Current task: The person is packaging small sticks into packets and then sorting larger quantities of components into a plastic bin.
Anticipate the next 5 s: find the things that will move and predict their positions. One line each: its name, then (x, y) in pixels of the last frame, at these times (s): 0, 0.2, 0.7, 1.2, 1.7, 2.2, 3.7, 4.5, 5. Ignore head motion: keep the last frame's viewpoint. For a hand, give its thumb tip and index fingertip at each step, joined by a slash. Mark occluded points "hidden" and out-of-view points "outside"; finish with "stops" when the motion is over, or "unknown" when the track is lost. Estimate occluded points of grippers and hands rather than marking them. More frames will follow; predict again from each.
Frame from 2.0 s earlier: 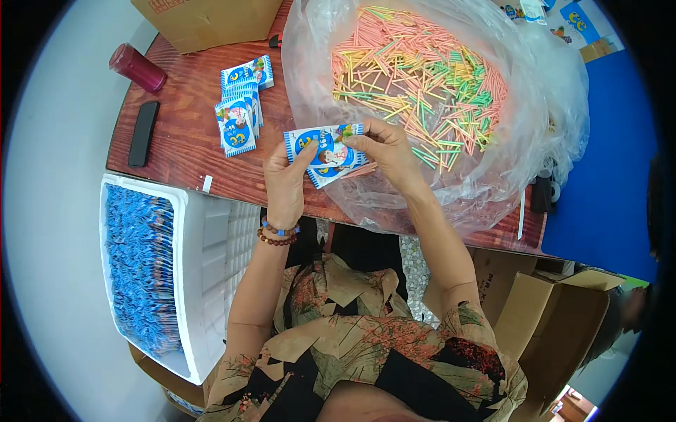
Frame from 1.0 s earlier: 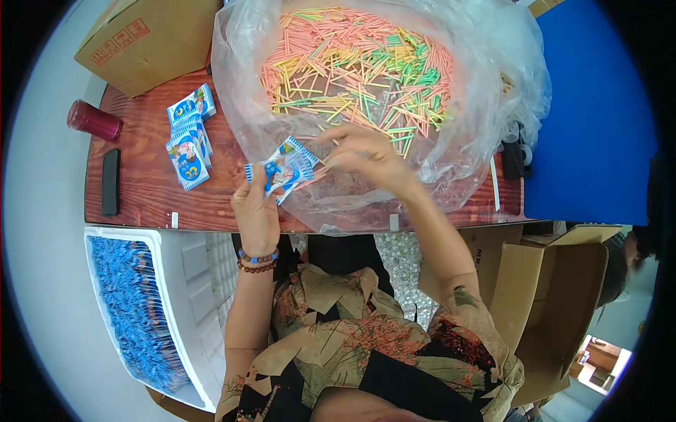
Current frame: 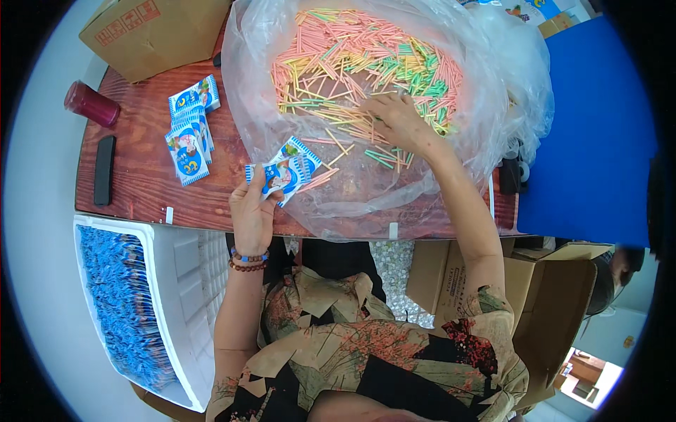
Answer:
blue and white candy packet: (277, 176) (276, 175) (276, 175) (276, 177) (275, 178) (276, 176) (277, 173) (268, 176) (259, 175)
bunch of thin candy sticks: hidden hidden (345, 120) (393, 93) (374, 104) (371, 108) (321, 159) hidden hidden
left hand: (256, 170)/(268, 172) (255, 171)/(268, 172) (257, 171)/(267, 171) (256, 172)/(267, 172) (256, 172)/(267, 170) (256, 170)/(266, 170) (259, 169)/(277, 166) (250, 175)/(263, 173) (239, 179)/(256, 176)
right hand: (372, 128)/(366, 106) (366, 123)/(369, 98) (364, 135)/(365, 123) (381, 100)/(375, 90) (362, 111)/(362, 107) (366, 112)/(367, 110) (331, 156)/(325, 152) (331, 92)/(327, 84) (313, 93)/(318, 94)

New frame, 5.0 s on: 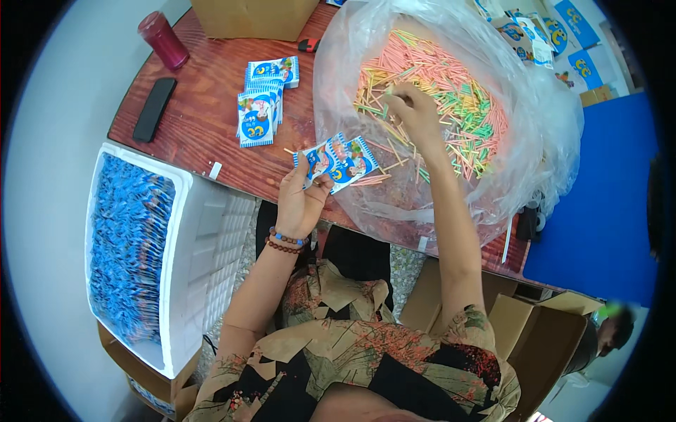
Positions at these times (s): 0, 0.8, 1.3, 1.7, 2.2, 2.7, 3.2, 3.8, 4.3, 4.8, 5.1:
blue and white candy packet: (319, 159) (300, 156) (280, 167) (256, 132) stops
blue and white candy packet: (353, 162) (353, 162) (353, 162) (353, 162) (353, 162) (353, 162) (340, 154) (339, 149) (336, 156) (333, 164) (345, 170)
left hand: (297, 157)/(314, 159) (284, 157)/(300, 148) (252, 164)/(244, 146) (248, 139)/(229, 121) (253, 143)/(238, 121) (324, 169)/(309, 162) (318, 157)/(314, 153) (320, 155)/(314, 151) (330, 152)/(333, 146) (317, 155)/(326, 154) (326, 156)/(339, 157)
right hand: (385, 102)/(388, 104) (325, 165)/(325, 156) (299, 158)/(296, 151) (268, 110)/(275, 110) (289, 150)/(294, 143) (383, 152)/(387, 143) (375, 142)/(376, 131) (375, 138)/(371, 134) (366, 155)/(362, 154) (391, 163)/(389, 153) (360, 193)/(356, 174)

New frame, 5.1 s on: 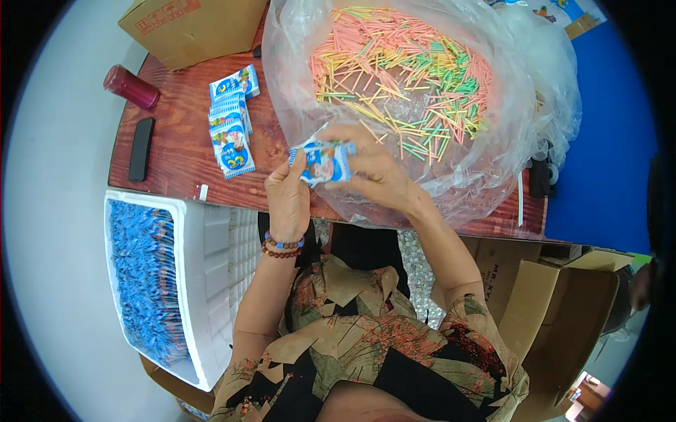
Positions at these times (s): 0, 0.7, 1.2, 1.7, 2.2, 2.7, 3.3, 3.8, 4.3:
blue and white candy packet: (322, 164) (315, 184) (311, 179) (309, 175) (312, 172) (321, 150) (311, 151) (281, 146) (267, 154)
bunch of thin candy sticks: hidden hidden (398, 51) (414, 72) (398, 95) (388, 114) (339, 128) hidden hidden
left hand: (297, 155)/(311, 153) (291, 176)/(302, 171) (286, 174)/(298, 167) (286, 171)/(296, 164) (288, 169)/(297, 162) (296, 148)/(311, 147) (293, 149)/(306, 141) (263, 160)/(266, 147) (227, 181)/(214, 167)
right hand: (335, 185)/(326, 166) (402, 62)/(398, 53) (399, 58)/(392, 49) (404, 71)/(400, 67) (393, 96)/(391, 92) (397, 104)/(380, 86) (340, 134)/(339, 105) (297, 154)/(296, 135) (287, 151)/(287, 143)

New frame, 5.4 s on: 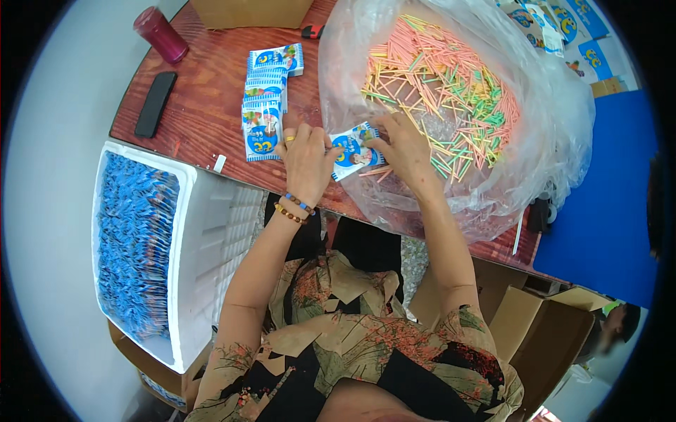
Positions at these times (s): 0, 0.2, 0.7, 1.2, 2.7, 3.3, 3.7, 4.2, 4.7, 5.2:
blue and white candy packet: (355, 150) (351, 147) (352, 144) (352, 157) (351, 174) stops
bunch of thin candy sticks: hidden hidden hidden hidden hidden (464, 83) (462, 101) (440, 114) (440, 119) (447, 118)
left hand: (339, 152)/(328, 143) (334, 146)/(327, 135) (340, 136)/(340, 135) (329, 146)/(334, 143) (316, 160)/(330, 160) stops
right hand: (373, 141)/(378, 126) (374, 137)/(379, 126) (375, 133)/(372, 128) (371, 151)/(366, 147) (460, 94)/(455, 81) (462, 89)/(460, 78) (453, 100)/(450, 95) (433, 115)/(436, 110) (433, 123)/(441, 114) (440, 121)/(440, 113)

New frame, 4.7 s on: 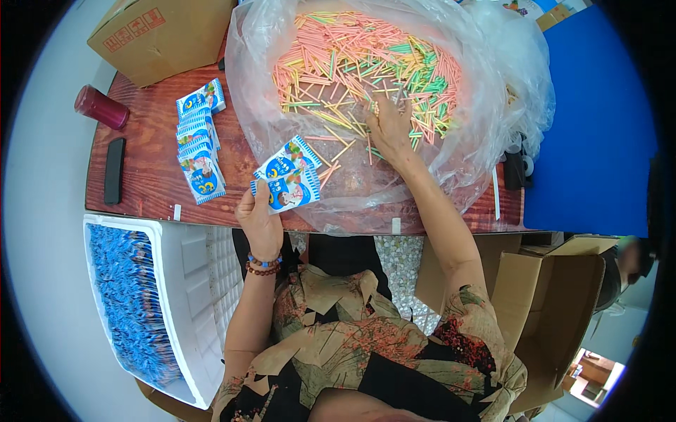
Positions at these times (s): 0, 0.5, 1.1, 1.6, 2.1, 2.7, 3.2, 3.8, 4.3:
blue and white candy packet: (287, 190) (284, 189) (277, 175) (276, 175) (283, 165) (307, 146) (306, 148) (302, 149) (303, 137)
bunch of thin candy sticks: (375, 104) (380, 102) (322, 146) (303, 148) (304, 157) (348, 136) (339, 138) (323, 147) hidden
left hand: (259, 185)/(270, 179) (257, 183)/(269, 178) (250, 174)/(267, 173) (247, 174)/(262, 171) (254, 167)/(268, 161) (281, 144)/(293, 139) (283, 144)/(296, 141) (281, 146)/(295, 140) (277, 138)/(295, 125)
right hand: (368, 111)/(375, 99) (372, 107)/(371, 99) (319, 140)/(312, 122) (295, 152)/(285, 136) (318, 144)/(294, 128) (376, 116)/(350, 87) (362, 126)/(337, 93) (339, 136)/(311, 108) (322, 140)/(327, 97)

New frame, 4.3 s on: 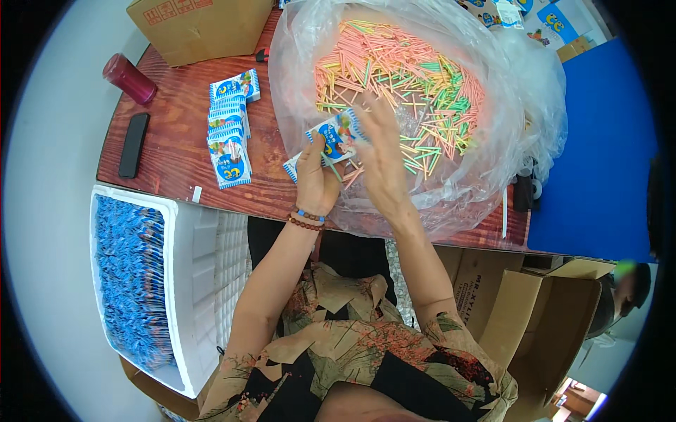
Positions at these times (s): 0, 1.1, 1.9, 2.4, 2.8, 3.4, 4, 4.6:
blue and white candy packet: (336, 137) (259, 168) (230, 170) stops
blue and white candy packet: (317, 165) (317, 165) (318, 163) (317, 150) (306, 147) (309, 166) (311, 166) (293, 167)
left hand: (311, 134)/(329, 125) (260, 175)/(256, 164) (307, 169)/(295, 159) (298, 153)/(295, 152) (296, 147)/(296, 144) (290, 157)/(296, 154) (289, 156)/(301, 158) (270, 158)/(285, 161)
right hand: (360, 140)/(369, 101) (271, 152)/(272, 158) (333, 150)/(334, 134) (332, 127)/(331, 121) (325, 133)/(322, 133) (328, 152)/(329, 154) (330, 176)/(324, 163) (356, 182)/(350, 174)

